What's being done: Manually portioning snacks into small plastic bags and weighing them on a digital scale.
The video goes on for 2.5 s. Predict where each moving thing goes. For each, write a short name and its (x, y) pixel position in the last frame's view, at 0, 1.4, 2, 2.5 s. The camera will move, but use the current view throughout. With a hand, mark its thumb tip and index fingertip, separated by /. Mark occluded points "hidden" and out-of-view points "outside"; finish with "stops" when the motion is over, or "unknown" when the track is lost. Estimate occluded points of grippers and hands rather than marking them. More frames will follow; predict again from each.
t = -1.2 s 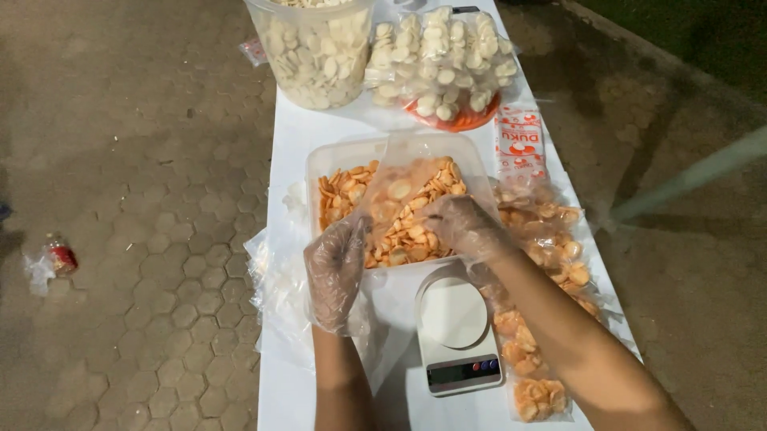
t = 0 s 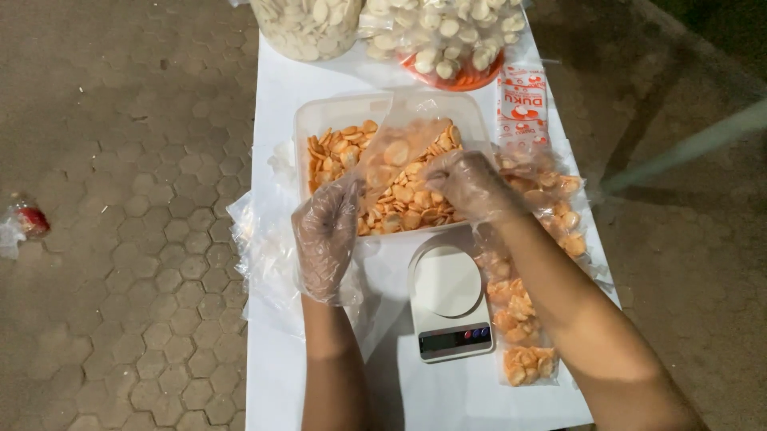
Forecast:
clear plastic bag of orange snacks: (398, 153) (420, 149) (481, 207) (475, 235)
left hand: (358, 183)/(362, 183) (379, 201)/(364, 164) (437, 258)/(425, 167) (468, 232)/(474, 203)
right hand: (429, 181)/(423, 173) (438, 124)/(443, 111) (490, 197)/(512, 156) (496, 212)/(501, 198)

